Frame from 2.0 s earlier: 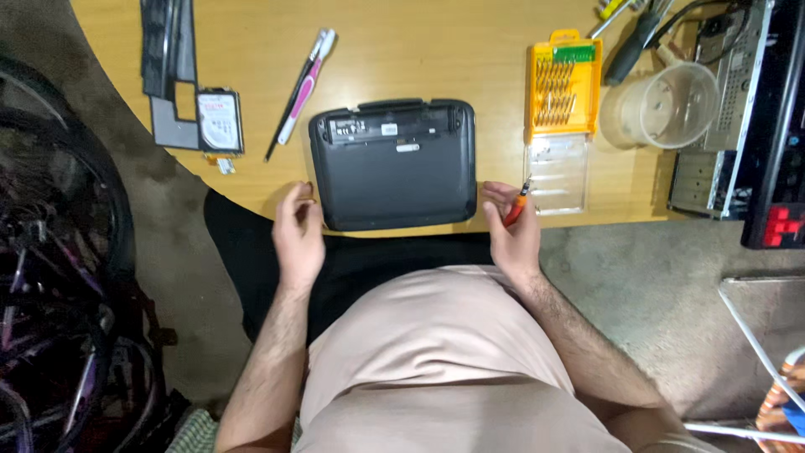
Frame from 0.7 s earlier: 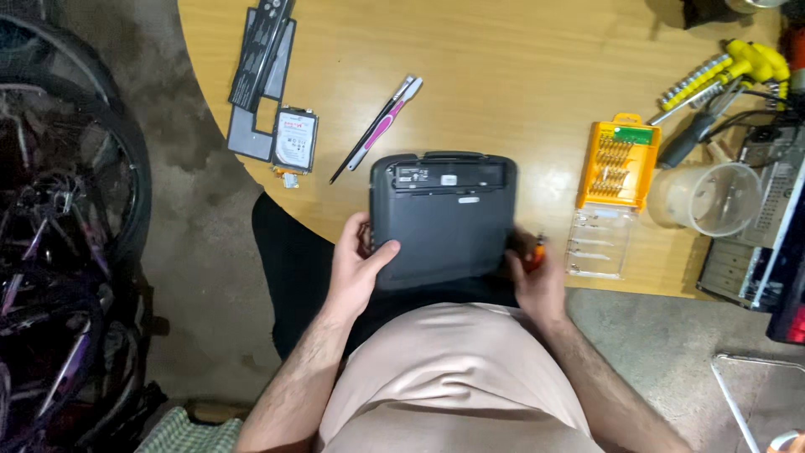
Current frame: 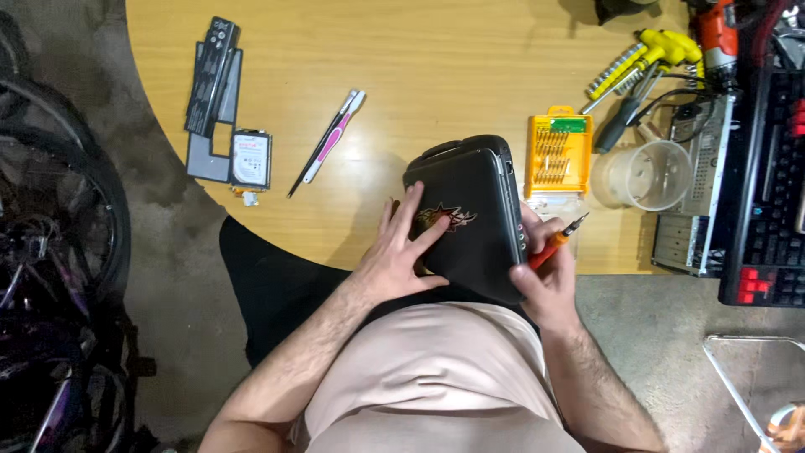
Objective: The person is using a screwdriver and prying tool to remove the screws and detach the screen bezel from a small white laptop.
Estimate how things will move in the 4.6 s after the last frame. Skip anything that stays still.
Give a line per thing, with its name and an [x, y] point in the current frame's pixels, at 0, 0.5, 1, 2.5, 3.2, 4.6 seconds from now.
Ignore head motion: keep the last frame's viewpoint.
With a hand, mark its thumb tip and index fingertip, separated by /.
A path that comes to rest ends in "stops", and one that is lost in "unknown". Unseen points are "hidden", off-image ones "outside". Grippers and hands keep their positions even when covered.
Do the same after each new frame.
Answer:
small white laptop with dark shell: [465, 220] [446, 219] [424, 232] [420, 234] [417, 243] [423, 250]
orange and red precision screwdriver: [555, 243] [530, 244] [530, 235] [546, 278] [522, 246] [516, 159]
left hand: [446, 281]/[453, 217] [420, 280]/[440, 222] [349, 267]/[364, 229] [343, 193]/[339, 169] [347, 224]/[340, 199] [357, 205]/[347, 179]
right hand: [511, 272]/[543, 253] [486, 261]/[514, 255] [499, 242]/[515, 243] [513, 288]/[530, 286] [491, 242]/[493, 235] [502, 164]/[514, 154]

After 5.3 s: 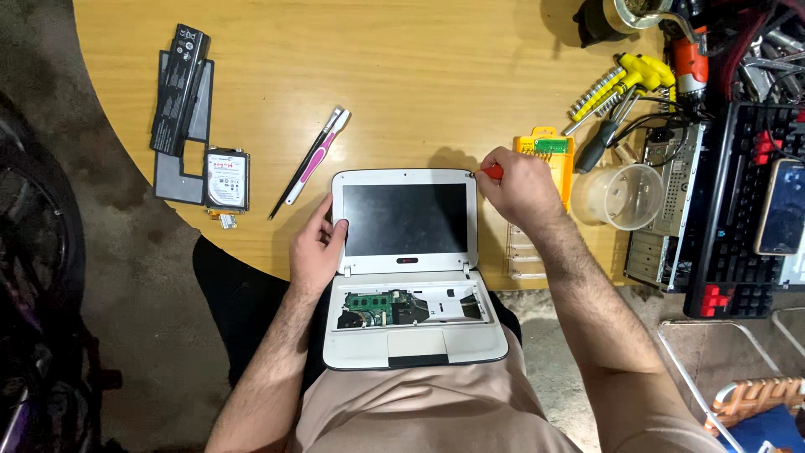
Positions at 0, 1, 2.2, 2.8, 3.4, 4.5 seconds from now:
right hand: [481, 177]/[487, 170] [476, 172]/[475, 163] [469, 159]/[476, 152] [467, 160]/[477, 149] [467, 180]/[469, 153] [480, 166]/[479, 143]

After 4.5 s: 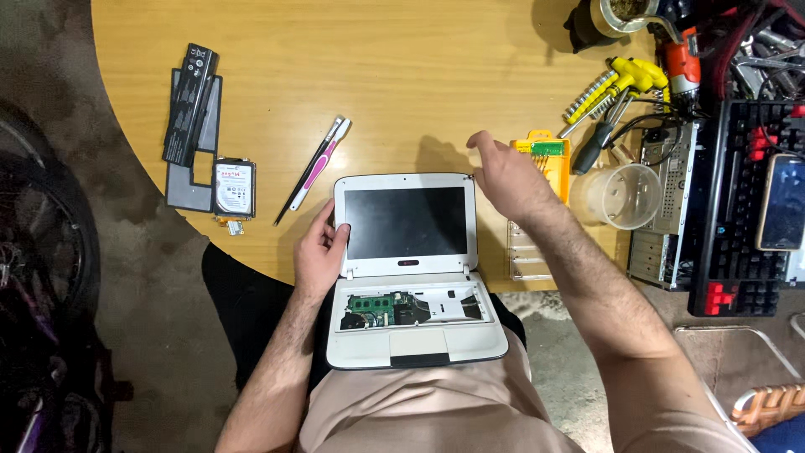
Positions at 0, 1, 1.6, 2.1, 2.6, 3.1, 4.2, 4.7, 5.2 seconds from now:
orange and red precision screwdriver: hidden [486, 176] [534, 240] [547, 270] [540, 273] hidden [370, 260] hidden hidden
left hand: [344, 229]/[331, 203] [344, 229]/[331, 203] [343, 229]/[330, 202] [337, 228]/[325, 202] [338, 228]/[326, 203] [339, 230]/[326, 205] [354, 270]/[346, 239] stops
right hand: [477, 168]/[475, 146] [489, 186]/[491, 178] [535, 246]/[530, 236] [539, 271]/[537, 264] [535, 275]/[541, 276] [515, 262]/[508, 246] [366, 266]/[362, 265] [348, 270]/[359, 264] [341, 273]/[342, 260]

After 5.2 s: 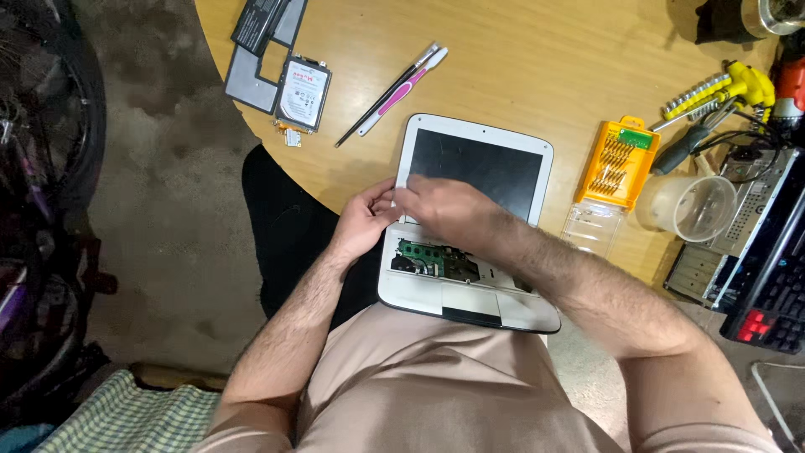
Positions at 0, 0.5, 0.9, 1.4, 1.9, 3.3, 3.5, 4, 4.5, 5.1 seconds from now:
small white laptop with dark shell: [467, 225] [467, 225] [467, 225] [468, 224] [467, 225] [458, 224] [453, 225] [446, 226] stops
orange and red precision screwdriver: hidden hidden hidden hidden hidden [589, 239] [603, 261] [603, 262] [606, 277] [590, 278]
right hand: [403, 211]/[408, 198] [415, 222]/[405, 204] [398, 220]/[414, 200] [403, 210]/[409, 200] [417, 210]/[415, 192] [588, 247]/[587, 230] [606, 270]/[606, 250] [597, 265]/[595, 257] [598, 278]/[603, 265] [580, 280]/[579, 263]

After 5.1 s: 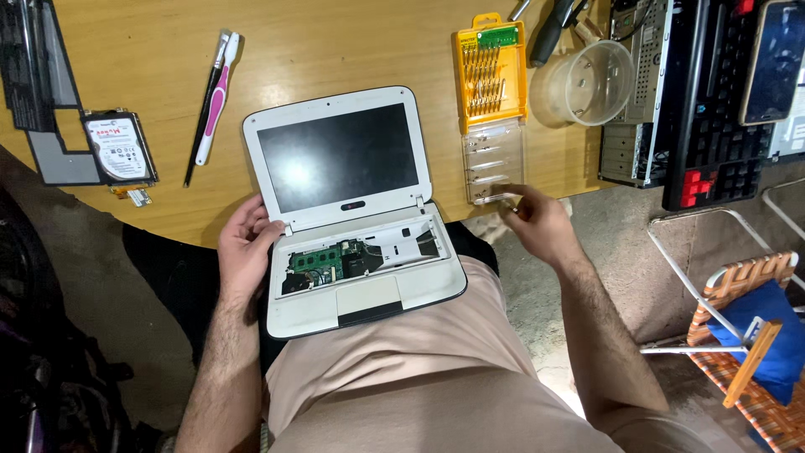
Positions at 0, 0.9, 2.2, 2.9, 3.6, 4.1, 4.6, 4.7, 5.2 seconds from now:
orange and red precision screwdriver: [511, 208] [510, 206] [498, 215] [495, 217] [498, 199] hidden hidden hidden hidden
right hand: [500, 215]/[497, 196] [498, 211]/[506, 186] [477, 218]/[481, 192] [480, 220]/[477, 193] [492, 199]/[489, 192] [503, 209]/[496, 198] [487, 198]/[489, 195] stops

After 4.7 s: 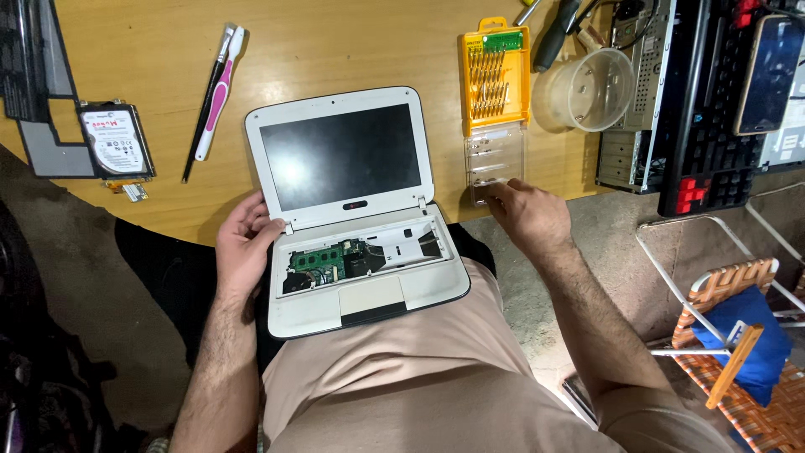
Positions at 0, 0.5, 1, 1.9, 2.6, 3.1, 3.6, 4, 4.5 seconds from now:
orange and red precision screwdriver: hidden hidden [497, 189] [263, 101] [258, 100] [219, 111] [223, 108] [227, 106] [230, 104]
left hand: [282, 224]/[267, 192] [284, 224]/[269, 192] [285, 223]/[267, 190] [265, 162]/[251, 133] [265, 162]/[252, 133] [267, 161]/[255, 134] [267, 161]/[256, 134] [265, 162]/[253, 132] [262, 162]/[260, 126]
right hand: [488, 199]/[490, 195] [490, 200]/[493, 201] [489, 195]/[495, 182] [263, 107]/[247, 91] [256, 109]/[244, 94] [241, 111]/[212, 101] [245, 112]/[221, 90] [245, 97]/[241, 69] [247, 110]/[216, 97]

